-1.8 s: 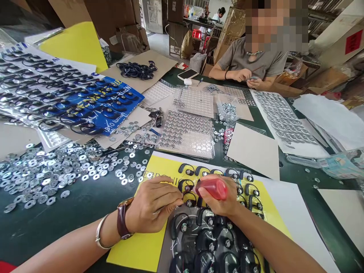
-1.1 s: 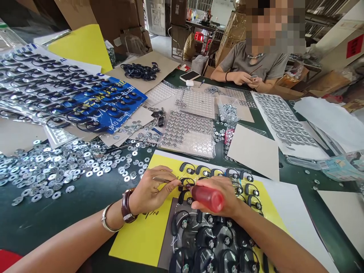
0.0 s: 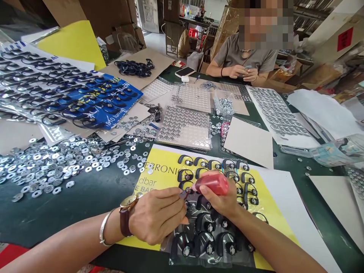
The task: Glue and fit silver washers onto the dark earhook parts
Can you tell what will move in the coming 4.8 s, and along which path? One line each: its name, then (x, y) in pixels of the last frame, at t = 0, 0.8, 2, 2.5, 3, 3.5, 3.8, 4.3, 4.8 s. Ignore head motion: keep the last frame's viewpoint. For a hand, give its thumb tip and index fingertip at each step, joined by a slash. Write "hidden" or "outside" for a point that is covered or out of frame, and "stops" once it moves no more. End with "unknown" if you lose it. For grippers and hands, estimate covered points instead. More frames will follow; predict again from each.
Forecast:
red glue squeeze bottle: (212, 184) (215, 188) (215, 188) (215, 190) (211, 195) (204, 215) (244, 164) (230, 197) (211, 211)
metal tweezers: (183, 199) (184, 199) (171, 214) (170, 211) (169, 195) (169, 192) (169, 205) (173, 222) (178, 241)
left hand: (189, 221)/(188, 212) (189, 219)/(189, 211) (182, 210)/(188, 208) (181, 207)/(187, 206) (180, 193)/(184, 197) (179, 190)/(181, 195) (182, 202)/(184, 205) (181, 268)/(187, 252) (181, 269)/(184, 252)
right hand: (200, 187)/(201, 179) (203, 187)/(205, 183) (204, 189)/(204, 189) (203, 190)/(203, 189) (197, 198)/(200, 185) (189, 220)/(194, 198) (241, 162)/(230, 162) (223, 195)/(216, 190) (198, 216)/(199, 205)

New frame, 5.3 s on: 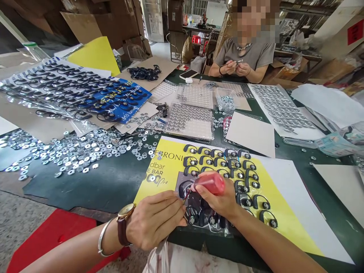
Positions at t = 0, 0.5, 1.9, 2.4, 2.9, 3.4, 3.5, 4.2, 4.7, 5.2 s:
red glue squeeze bottle: (209, 183) (212, 182) (213, 186) (209, 196) (254, 184) (222, 219) (220, 220) (221, 226) (222, 227) (224, 232)
metal tweezers: (183, 204) (184, 202) (171, 210) (168, 190) (174, 218) (185, 244) (185, 244) (185, 246) (185, 245) (180, 260)
left hand: (185, 221)/(188, 211) (186, 218)/(189, 210) (180, 205)/(187, 206) (178, 188)/(183, 191) (183, 213)/(188, 211) (190, 272)/(188, 256) stops
right hand: (197, 188)/(198, 184) (201, 183)/(201, 180) (201, 187)/(202, 186) (194, 202)/(199, 187) (248, 182)/(241, 177) (208, 222)/(209, 210) (205, 225)/(206, 212) (206, 228)/(209, 215) (206, 225)/(211, 215) (208, 228)/(214, 220)

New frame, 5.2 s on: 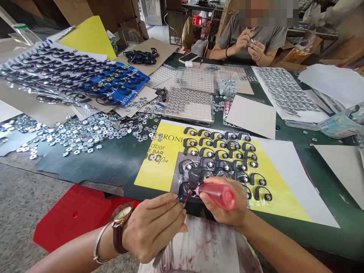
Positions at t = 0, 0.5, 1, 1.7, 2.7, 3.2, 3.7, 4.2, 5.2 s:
red glue squeeze bottle: (217, 195) (218, 197) (217, 198) (228, 192) (238, 191) (242, 190) (242, 189) (244, 190) (242, 194)
metal tweezers: (177, 219) (173, 221) (165, 214) (162, 204) (206, 204) (207, 203) (207, 202) (207, 201) (195, 207)
left hand: (185, 227)/(186, 217) (183, 223)/(187, 215) (175, 211)/(184, 209) (176, 200)/(183, 203) (209, 226)/(212, 216) (211, 224)/(213, 215) (209, 223)/(212, 213) (208, 222)/(212, 214) (204, 204)/(212, 206)
right hand: (203, 193)/(208, 186) (204, 195)/(206, 191) (202, 198)/(205, 190) (212, 199)/(213, 181) (225, 193)/(226, 183) (229, 188)/(230, 183) (229, 187)/(232, 182) (230, 187)/(233, 182) (228, 192)/(230, 187)

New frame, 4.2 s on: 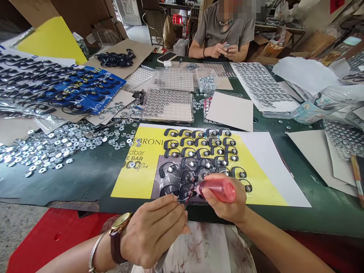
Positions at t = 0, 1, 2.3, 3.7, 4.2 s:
red glue squeeze bottle: (218, 189) (215, 193) (211, 171) (217, 172) (217, 172)
metal tweezers: (184, 206) (169, 215) (186, 189) (182, 194) (174, 201)
left hand: (184, 228)/(189, 218) (179, 210)/(186, 211) (189, 205)/(191, 197) (185, 199)/(190, 193) (183, 197)/(190, 192)
right hand: (205, 188)/(207, 183) (202, 194)/(204, 188) (198, 174)/(200, 167) (206, 171)/(206, 170) (205, 171)/(207, 171)

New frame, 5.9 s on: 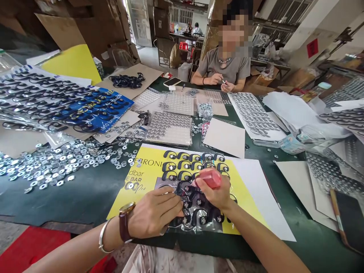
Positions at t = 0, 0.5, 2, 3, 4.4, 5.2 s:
red glue squeeze bottle: (209, 179) (205, 181) (207, 181) (205, 182) (217, 175) hidden
metal tweezers: (173, 215) (175, 212) (175, 210) (172, 197) (172, 197) (166, 179)
left hand: (180, 213)/(186, 208) (182, 210)/(187, 204) (182, 206)/(189, 202) (179, 195)/(185, 196) (180, 194)/(184, 196) (172, 180)/(179, 170)
right hand: (198, 180)/(201, 176) (195, 182)/(196, 177) (197, 180)/(199, 179) (194, 183)/(197, 183) (208, 175)/(208, 171) (261, 152)/(257, 154)

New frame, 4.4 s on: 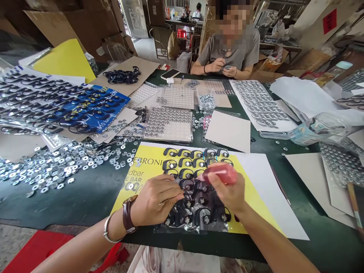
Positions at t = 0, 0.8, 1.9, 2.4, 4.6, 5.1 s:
red glue squeeze bottle: (221, 174) hidden (275, 142) (275, 142) hidden (245, 136)
metal tweezers: (172, 199) (165, 180) (178, 180) (180, 181) (146, 185) (174, 186)
left hand: (181, 195)/(185, 197) (171, 181)/(179, 169) (183, 182)/(189, 163) (184, 183)/(191, 164) (155, 187)/(157, 181) (180, 196)/(185, 185)
right hand: (210, 175)/(210, 170) (269, 146)/(265, 147) (198, 201)/(188, 188) (199, 202)/(189, 188) (271, 149)/(261, 138) (235, 135)/(233, 139)

